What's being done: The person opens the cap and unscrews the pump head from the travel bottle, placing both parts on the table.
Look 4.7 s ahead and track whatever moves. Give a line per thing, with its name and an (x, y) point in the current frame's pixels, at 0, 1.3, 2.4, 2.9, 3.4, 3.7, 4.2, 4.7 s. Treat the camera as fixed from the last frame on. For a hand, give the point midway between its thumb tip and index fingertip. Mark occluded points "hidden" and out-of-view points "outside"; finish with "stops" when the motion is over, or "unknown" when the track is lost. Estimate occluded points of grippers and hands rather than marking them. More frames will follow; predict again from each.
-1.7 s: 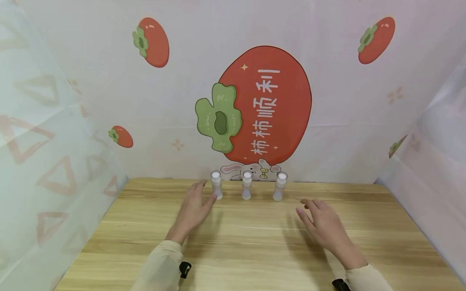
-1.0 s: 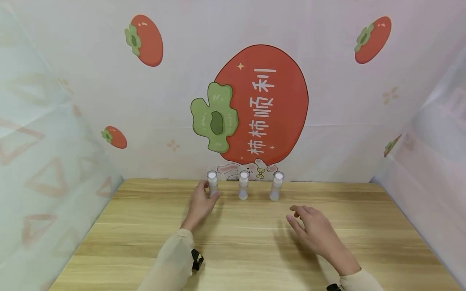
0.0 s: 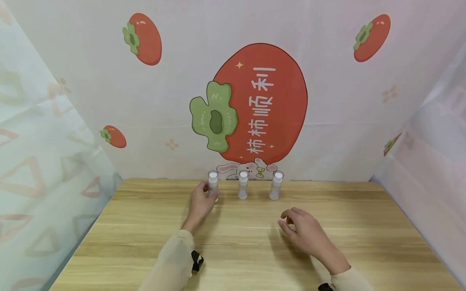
clear travel bottle body: (213, 190) (235, 210) (240, 212) (242, 213) (247, 220) (250, 223) stops
white pump head: (213, 179) (249, 201) (254, 206) (255, 210) (261, 218) (265, 221) stops
clear plastic cap: (213, 176) (253, 199) (258, 204) (259, 209) (266, 218) (268, 221) stops
left hand: (211, 188) (239, 210) (243, 216) (243, 217) (247, 222) (250, 226) (251, 228) (253, 230)
right hand: (277, 222) (273, 221) (273, 219) (270, 215) (261, 219) (259, 222) (258, 227) (261, 228)

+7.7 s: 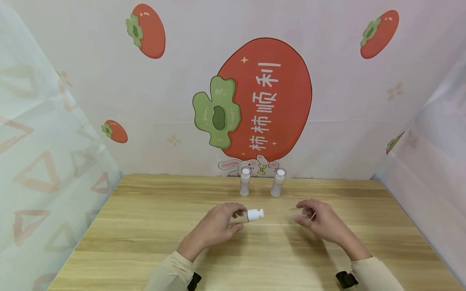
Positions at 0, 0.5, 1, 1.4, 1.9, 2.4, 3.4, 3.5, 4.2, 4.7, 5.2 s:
clear travel bottle body: (239, 217) (239, 219) (240, 216) (241, 216) (241, 215) (241, 214) (243, 213) (243, 213) (247, 213) (250, 217) (255, 219)
white pump head: (255, 214) (255, 215) (256, 212) (257, 210) (257, 207) (257, 204) (257, 202) (258, 203) (263, 207) (268, 213) (272, 217)
clear plastic cap: (299, 213) (309, 215) (312, 213) (314, 211) (314, 210) (315, 209) hidden hidden hidden (315, 208) (315, 208)
left hand: (242, 220) (242, 221) (244, 219) (245, 219) (247, 217) (248, 215) (251, 214) (251, 214) (251, 214) (255, 218) (257, 220)
right hand: (294, 214) (303, 214) (307, 214) (309, 213) (308, 212) (307, 211) (291, 208) (287, 209) (275, 213) (266, 215) (265, 220)

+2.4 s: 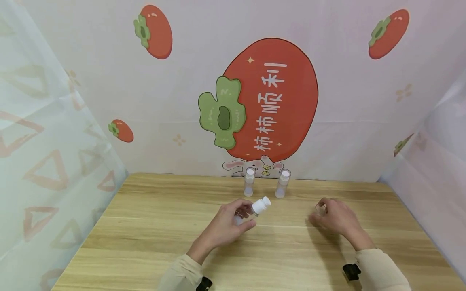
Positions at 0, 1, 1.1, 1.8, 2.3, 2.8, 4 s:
clear travel bottle body: (245, 215) (247, 214) (247, 214) (251, 214) (254, 217) (260, 220) (263, 216)
white pump head: (261, 205) (261, 203) (263, 204) (267, 208) (273, 214) (276, 218) (280, 214)
left hand: (252, 215) (255, 215) (256, 215) (255, 215) (259, 219) (262, 221) (264, 218)
right hand: (312, 213) (296, 209) (292, 211) (279, 214) (271, 216) (269, 222) (272, 216)

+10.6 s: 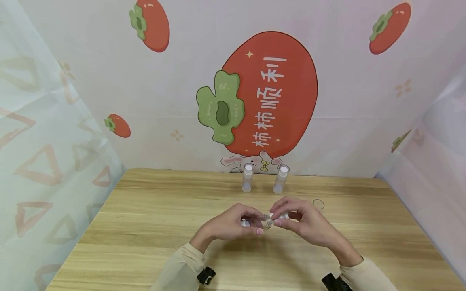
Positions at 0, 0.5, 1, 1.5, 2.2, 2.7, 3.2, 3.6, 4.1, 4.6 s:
clear travel bottle body: (256, 222) (253, 221) (248, 216) (245, 213) (244, 209) (242, 209) (240, 206) (235, 204) (221, 202) (205, 198)
white pump head: (280, 217) (283, 215) (289, 214) (297, 216) stops
left hand: (262, 229) (258, 226) (250, 221) (247, 217) (246, 214) (245, 214) (242, 211) (237, 208) (221, 200) (204, 197)
right hand: (271, 223) (274, 219) (279, 217) (288, 219) (294, 210) stops

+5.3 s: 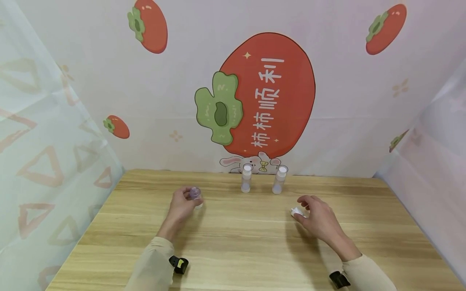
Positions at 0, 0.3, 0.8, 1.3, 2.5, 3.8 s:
left hand: (195, 196) (193, 195) (191, 186) (188, 192) (217, 182) (243, 179)
right hand: (294, 209) (295, 209) (292, 210) (293, 211) (290, 205) (277, 212)

